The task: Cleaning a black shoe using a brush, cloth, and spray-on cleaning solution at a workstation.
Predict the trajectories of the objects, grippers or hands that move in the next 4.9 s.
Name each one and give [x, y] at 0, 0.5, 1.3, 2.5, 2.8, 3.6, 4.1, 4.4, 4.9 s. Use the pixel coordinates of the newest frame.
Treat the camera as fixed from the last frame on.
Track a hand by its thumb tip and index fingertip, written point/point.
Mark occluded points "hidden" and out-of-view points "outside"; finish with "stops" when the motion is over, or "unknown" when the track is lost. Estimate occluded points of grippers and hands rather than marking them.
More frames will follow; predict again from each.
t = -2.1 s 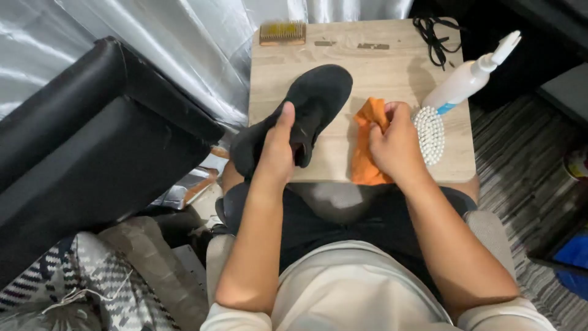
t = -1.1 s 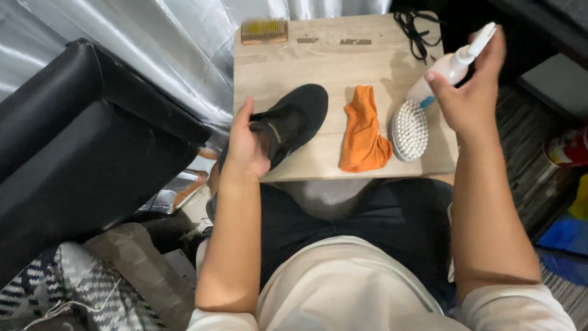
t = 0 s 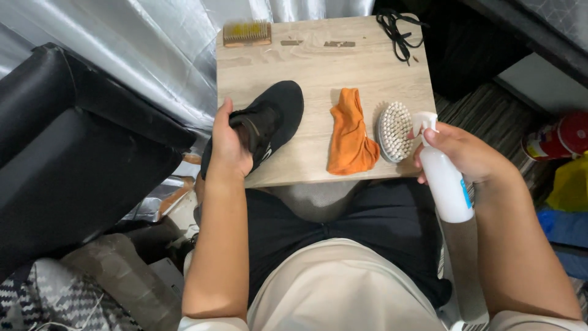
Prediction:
black shoe: [261, 124] [261, 124] [262, 124] [263, 123] [264, 124] [279, 138] [285, 139] [282, 138] [286, 142]
orange cloth: [350, 136] [350, 136] [350, 136] [340, 106] outside [318, 37] stops
white spray bottle: [444, 177] [444, 174] [429, 68] [434, 68] stops
white oval scrub brush: [396, 131] [396, 131] [396, 131] [396, 131] [395, 130] [393, 126] [341, 103] [326, 123] [322, 134]
left hand: [230, 98]/[262, 99] [231, 99]/[261, 97] [230, 99]/[259, 93] [236, 97]/[267, 105] [236, 98]/[263, 100] [274, 98]/[291, 118] [292, 90]/[292, 107] [287, 83]/[299, 102] [274, 87]/[286, 102]
right hand: [426, 132]/[419, 141] [425, 128]/[418, 136] [432, 46]/[439, 33] [342, 98]/[350, 78] outside [389, 133]/[419, 125] [366, 118]/[363, 76] [349, 140]/[341, 121] [318, 139]/[321, 116]

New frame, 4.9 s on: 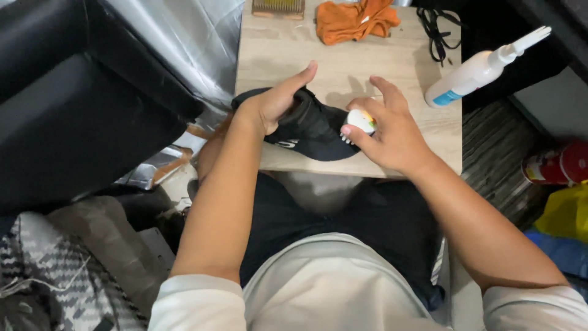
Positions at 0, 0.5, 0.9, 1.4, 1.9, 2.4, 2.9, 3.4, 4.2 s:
white oval scrub brush: [360, 123] [367, 124] [373, 101] [375, 107] [366, 113] [353, 124] [379, 93] [342, 147] [355, 131]
left hand: [307, 66]/[311, 84] [310, 56]/[316, 82] [312, 52]/[307, 71] [319, 48]/[313, 70] [319, 48]/[310, 72] [319, 50]/[319, 71] [317, 50]/[310, 69] [321, 52]/[317, 77] [321, 54]/[310, 76]
right hand: [343, 128]/[350, 105] [348, 139]/[357, 107] [355, 117]/[364, 87] [357, 126]/[366, 93] [346, 137]/[354, 102] [337, 147]/[346, 114] [363, 109]/[370, 80] [323, 176]/[325, 146] [335, 153]/[340, 125]

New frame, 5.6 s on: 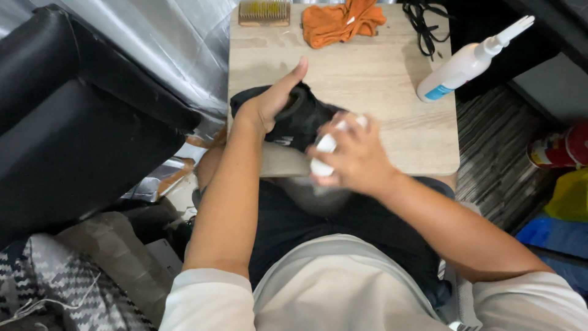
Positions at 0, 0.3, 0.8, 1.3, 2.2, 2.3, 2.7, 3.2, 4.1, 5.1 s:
black shoe: [294, 122] [301, 121] [297, 122] [296, 118] [301, 122] [299, 120] [299, 122] [299, 123] [299, 133] [298, 136]
white oval scrub brush: [328, 150] [368, 115] [348, 133] [318, 146] [369, 102] [366, 106] [332, 150] [347, 146] [341, 156] [343, 116]
left hand: [304, 60]/[327, 104] [307, 55]/[301, 68] [304, 57]/[298, 67] [303, 55]/[298, 72] [306, 56]/[297, 69] [303, 55]/[300, 71] [305, 55]/[299, 72] [304, 56]/[296, 80] [327, 70]/[324, 93] [327, 87]/[328, 118]
right hand: [308, 171]/[309, 151] [346, 121]/[360, 102] [324, 144]/[337, 123] [294, 160]/[302, 141] [349, 112]/[357, 91] [349, 114]/[355, 92] [314, 174]/[314, 153] [327, 176]/[326, 149] [325, 187]/[317, 158] [331, 133]/[328, 105]

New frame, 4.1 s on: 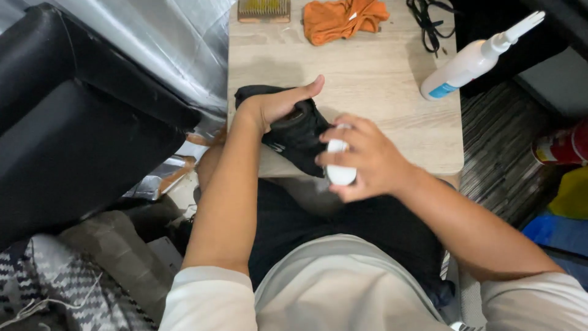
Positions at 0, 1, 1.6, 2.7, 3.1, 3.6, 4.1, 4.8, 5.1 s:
white oval scrub brush: [340, 158] [342, 116] [341, 143] [357, 111] [331, 148] [338, 130] [342, 113] [346, 111] [341, 128]
left hand: [324, 71]/[323, 93] [324, 88]/[327, 119] [325, 90]/[325, 125] [315, 77]/[324, 116] [313, 80]/[324, 114] [308, 77]/[318, 108] [303, 74]/[318, 105] [304, 75]/[317, 103] [305, 67]/[316, 117]
right hand: [324, 189]/[315, 160] [330, 133]/[327, 105] [327, 169]/[325, 137] [342, 120]/[347, 97] [313, 173]/[312, 142] [322, 151]/[322, 122] [331, 134]/[327, 104] [334, 131]/[332, 102] [331, 146]/[327, 119]

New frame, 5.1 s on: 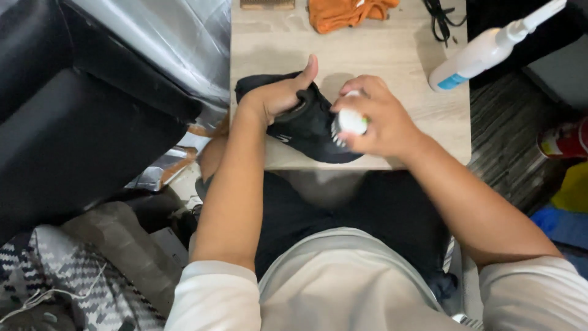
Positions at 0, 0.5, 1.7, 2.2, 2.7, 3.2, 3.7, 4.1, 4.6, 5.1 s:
black shoe: [303, 120] [307, 119] [302, 118] [303, 116] [310, 112] [286, 126] [305, 133] [317, 123] stops
white oval scrub brush: [349, 119] [363, 87] [338, 138] [347, 120] [373, 76] [340, 88] [363, 103] [382, 136] [368, 113] [365, 92]
left hand: [314, 54]/[323, 106] [319, 55]/[326, 109] [323, 56]/[331, 88] [316, 54]/[321, 110] [310, 49]/[328, 84] [318, 100]/[323, 114] [335, 129]/[337, 115] [327, 111]/[344, 133] [321, 103]/[351, 119] [327, 100]/[357, 107]
right hand: [338, 138]/[335, 109] [348, 103]/[349, 80] [323, 167]/[318, 133] [331, 144]/[329, 114] [354, 79]/[368, 63] [346, 112]/[360, 45] [351, 126]/[359, 77] [365, 149]/[387, 115] [346, 127]/[365, 89] [339, 103]/[362, 63]

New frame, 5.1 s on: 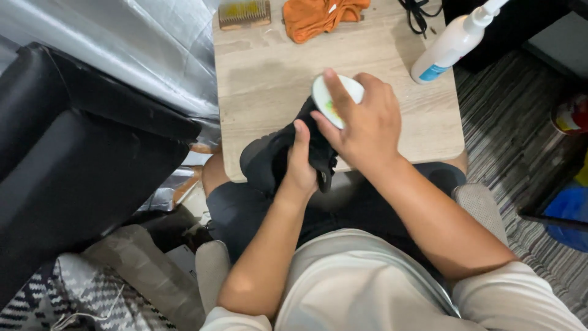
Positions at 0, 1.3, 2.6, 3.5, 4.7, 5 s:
black shoe: [294, 133] [299, 123] [295, 117] stops
white oval scrub brush: [336, 99] [349, 95] [339, 92] [346, 54] [325, 118] [328, 46]
left hand: [298, 112]/[331, 114] [274, 88]/[324, 86] [260, 89]/[312, 84] [255, 86]/[307, 86] [260, 87]/[314, 81] [263, 85]/[315, 72]
right hand: [313, 112]/[327, 73] [330, 108]/[348, 71] [327, 100]/[353, 64] [338, 59]/[365, 17] [313, 133]/[330, 87] [311, 65]/[328, 15]

